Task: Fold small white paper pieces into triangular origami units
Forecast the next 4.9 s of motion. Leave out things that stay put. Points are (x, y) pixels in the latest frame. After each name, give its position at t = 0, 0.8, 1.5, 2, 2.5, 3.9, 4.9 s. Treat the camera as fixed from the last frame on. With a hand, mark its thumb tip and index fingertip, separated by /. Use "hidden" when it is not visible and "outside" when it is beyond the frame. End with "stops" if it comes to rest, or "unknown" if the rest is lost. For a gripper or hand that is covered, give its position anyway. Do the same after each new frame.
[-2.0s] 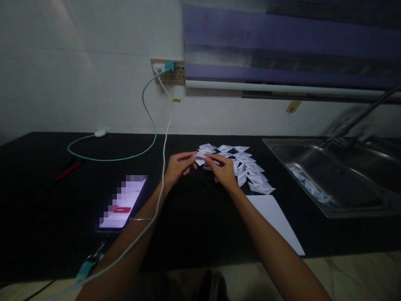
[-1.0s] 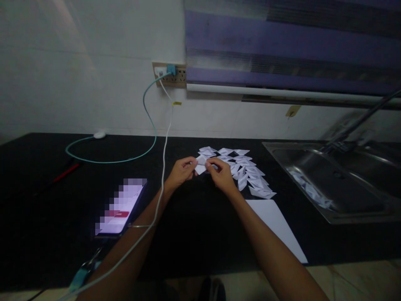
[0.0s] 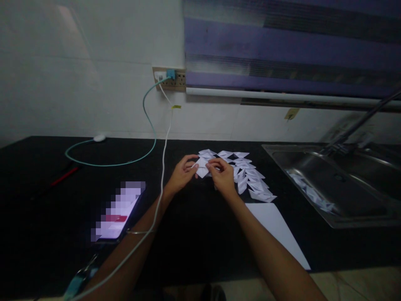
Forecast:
left hand: (202, 166)/(199, 160) (201, 167)/(199, 175) (196, 160)/(198, 169) (199, 166)/(199, 167) (197, 165)/(200, 163) (200, 170)/(204, 168) (202, 165)/(198, 172)
right hand: (207, 164)/(208, 164) (206, 165)/(206, 165) (206, 168)/(201, 165) (206, 165)/(206, 160) (205, 167)/(203, 163) stops

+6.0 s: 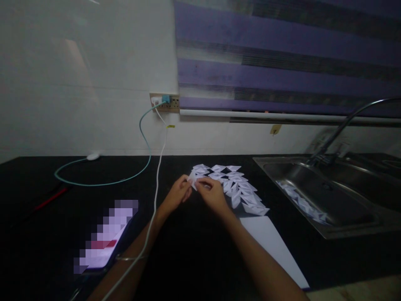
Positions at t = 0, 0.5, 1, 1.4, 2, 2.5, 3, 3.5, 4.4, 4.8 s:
folded white paper boat: (193, 182) (192, 192) (192, 192) (194, 192) (195, 189) (196, 187) (196, 187) (196, 188) (195, 190) (195, 191)
left hand: (193, 179)/(192, 186) (195, 183)/(195, 191) (195, 186)/(194, 195) (196, 188)/(198, 197) (195, 187)/(199, 185) (196, 186)/(200, 181) (197, 181)/(200, 187) (200, 187)/(198, 197) (195, 183)/(193, 191) (195, 183)/(192, 192)
right hand: (195, 183)/(194, 183) (191, 191)/(192, 192) (194, 187)/(195, 195) (195, 183)/(198, 195) (199, 186)/(200, 194) (201, 185)/(199, 190) (200, 186)/(193, 182) (198, 186)/(198, 185) (197, 186)/(196, 186) (196, 186)/(196, 188)

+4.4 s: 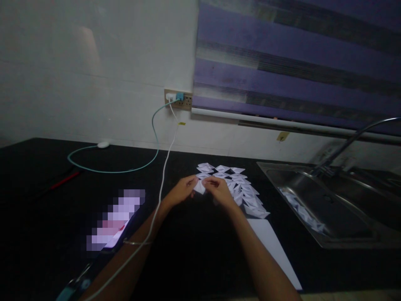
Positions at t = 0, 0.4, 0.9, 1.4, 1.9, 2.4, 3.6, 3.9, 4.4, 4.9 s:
folded white paper boat: (200, 187) (200, 188) (197, 177) (196, 176) (195, 176) (199, 180) (202, 191) stops
stack of white paper sheets: (274, 248) (274, 248) (274, 248) (274, 248) (274, 248) (274, 248) (274, 248) (274, 248) (274, 248) (254, 266)
left hand: (200, 180)/(198, 188) (200, 181)/(197, 188) (188, 166)/(188, 174) (198, 173)/(194, 188) (197, 174)/(192, 190) (197, 173)/(195, 190) (198, 189)/(198, 191) (200, 184)/(199, 182) (241, 256)/(251, 252) (232, 256)/(240, 246)

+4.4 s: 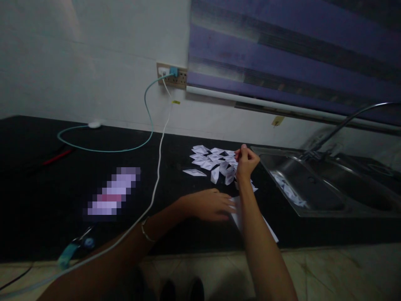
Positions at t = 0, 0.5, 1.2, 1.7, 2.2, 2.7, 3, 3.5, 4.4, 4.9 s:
white paper sheet: hidden hidden hidden hidden (233, 221) (235, 222) (237, 221) (236, 172) (198, 159) (198, 173)
stack of white paper sheets: (257, 219) (238, 227) (233, 219) (232, 223) (225, 238) stops
left hand: (228, 221)/(237, 218) (221, 221)/(229, 213) (220, 221)/(226, 211) (221, 220)/(226, 212) (223, 216)/(225, 210) (225, 213)/(226, 210) (227, 213)/(227, 209) (217, 172)/(216, 172) (182, 146)/(193, 156) (196, 173)/(199, 174)
right hand: (244, 144)/(235, 153) (229, 194)/(226, 188) (238, 256)/(230, 225) (239, 253)/(231, 233) (238, 239)/(238, 245) (239, 240)/(246, 249) (244, 234)/(248, 240) (247, 184)/(257, 175) (205, 157)/(205, 152) (201, 160)/(201, 149)

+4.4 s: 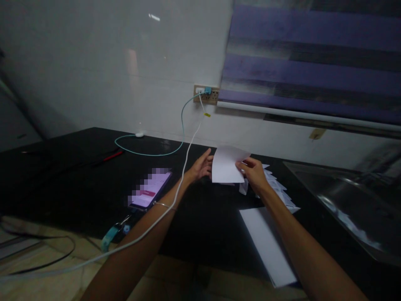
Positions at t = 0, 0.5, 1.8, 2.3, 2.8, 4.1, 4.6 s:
white paper sheet: (228, 165) (229, 178) (225, 167) (230, 163) (223, 166) (224, 167) (225, 169)
left hand: (214, 150)/(222, 162) (228, 177)/(229, 179) (227, 169)/(224, 170) (226, 165)/(216, 177) (226, 163)/(219, 172) (219, 163)/(222, 162) (217, 159)/(223, 161)
right hand: (236, 163)/(234, 159) (232, 166)/(231, 155) (230, 164)/(229, 169) (236, 160)/(237, 167) (227, 167)/(228, 172) unknown

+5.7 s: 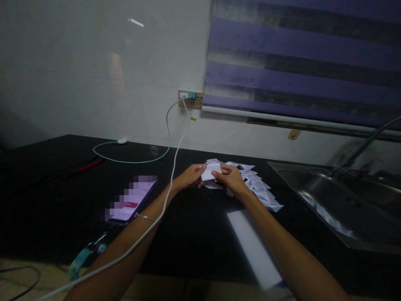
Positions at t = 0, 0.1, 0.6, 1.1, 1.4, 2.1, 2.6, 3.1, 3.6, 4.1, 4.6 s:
left hand: (210, 165)/(208, 177) (210, 164)/(208, 177) (212, 169)/(209, 179) (212, 169)/(205, 184) (214, 172)/(205, 185) (213, 172)/(207, 182) (209, 167)/(206, 176) (210, 168)/(207, 175) (212, 171)/(213, 174) (214, 173)/(212, 180) (214, 174)/(210, 182)
right hand: (211, 173)/(211, 170) (211, 173)/(211, 170) (213, 170)/(212, 169) (214, 170)/(212, 172) (216, 168)/(213, 169) (216, 169)/(216, 171) (206, 185)/(207, 168) (208, 182)/(207, 170) (220, 166)/(218, 168) stops

